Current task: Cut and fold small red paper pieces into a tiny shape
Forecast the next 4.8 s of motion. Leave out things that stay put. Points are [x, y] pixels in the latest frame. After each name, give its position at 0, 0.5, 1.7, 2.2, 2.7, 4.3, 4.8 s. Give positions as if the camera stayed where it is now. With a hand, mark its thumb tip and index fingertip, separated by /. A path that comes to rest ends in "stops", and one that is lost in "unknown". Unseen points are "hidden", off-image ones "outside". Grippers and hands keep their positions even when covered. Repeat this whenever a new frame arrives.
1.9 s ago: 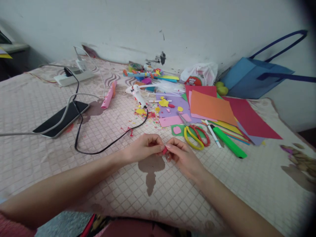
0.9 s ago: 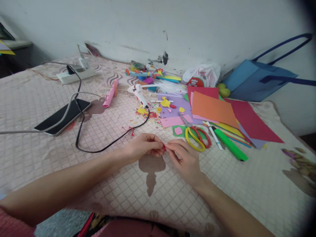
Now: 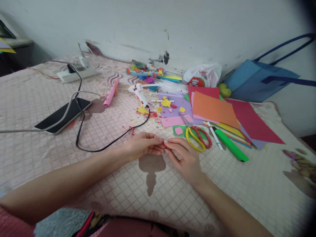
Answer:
small folded red paper piece: [164, 145] [164, 145] [167, 149] [166, 149] [165, 149] [170, 120] [168, 117]
scissors with yellow and red handles: [194, 132] [194, 132] [194, 132] [194, 132] [194, 132] [198, 122] [182, 143]
left hand: [164, 140]/[164, 145] [165, 141]/[164, 146] [167, 150]/[163, 151] [168, 148]/[165, 150] [167, 147]/[165, 151] [172, 118]/[167, 125] [167, 114]/[165, 118]
right hand: [170, 150]/[163, 145] [170, 149]/[163, 146] [168, 147]/[169, 149] [169, 145]/[169, 151] [168, 146]/[167, 152] [199, 128]/[199, 128] [174, 147]/[170, 146]

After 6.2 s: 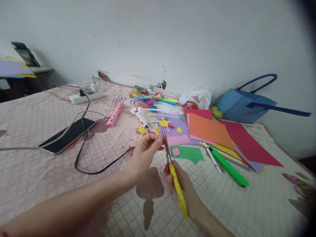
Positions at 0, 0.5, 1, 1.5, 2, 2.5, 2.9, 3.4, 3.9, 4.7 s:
right hand: [165, 172]/[165, 173] [163, 170]/[166, 175] [164, 169]/[169, 176] [164, 174]/[172, 178] [164, 175]/[172, 179] [164, 176]/[172, 180] [163, 175]/[174, 180] [172, 173]/[165, 178] [169, 173]/[168, 179] [165, 170]/[169, 176]

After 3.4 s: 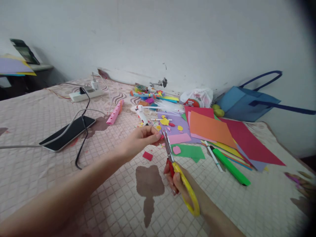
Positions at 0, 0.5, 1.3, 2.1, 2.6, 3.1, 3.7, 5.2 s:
right hand: [173, 171]/[166, 176] [169, 171]/[168, 177] [166, 168]/[169, 175] [165, 169]/[171, 177] [167, 170]/[172, 178] [170, 170]/[175, 178] [169, 171]/[178, 178] unknown

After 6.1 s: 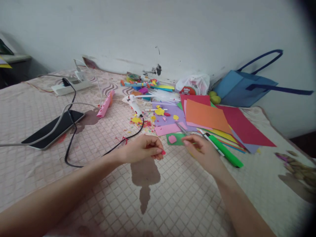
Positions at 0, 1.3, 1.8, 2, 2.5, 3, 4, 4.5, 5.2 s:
small folded red paper piece: [163, 153] [166, 155] [166, 154] [166, 154] [165, 154] [164, 155] [162, 167] stops
left hand: [164, 151]/[163, 154] [166, 156]/[167, 157] [166, 156]/[168, 157] [166, 155]/[168, 158] [164, 155]/[167, 158] [160, 157]/[165, 158] [161, 167]/[159, 171] [159, 168]/[163, 171] [159, 167]/[163, 170]
right hand: [185, 143]/[183, 141] [169, 157]/[168, 159] [169, 156]/[168, 158] [169, 156]/[168, 158] [168, 157]/[167, 158] [166, 157]/[167, 159] [166, 168]/[168, 172] [166, 170]/[165, 174] [168, 170]/[163, 172]

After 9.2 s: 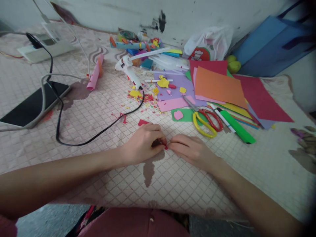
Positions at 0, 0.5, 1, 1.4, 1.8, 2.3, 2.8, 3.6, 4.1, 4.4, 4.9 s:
left hand: [162, 145]/[166, 146] [162, 144]/[166, 146] [162, 144]/[165, 146] [162, 145]/[166, 147] [162, 145]/[165, 146] [162, 144]/[165, 146] [161, 143]/[166, 146] [162, 143]/[164, 146] [161, 144]/[164, 147] [161, 146]/[165, 150] [158, 152]/[161, 154]

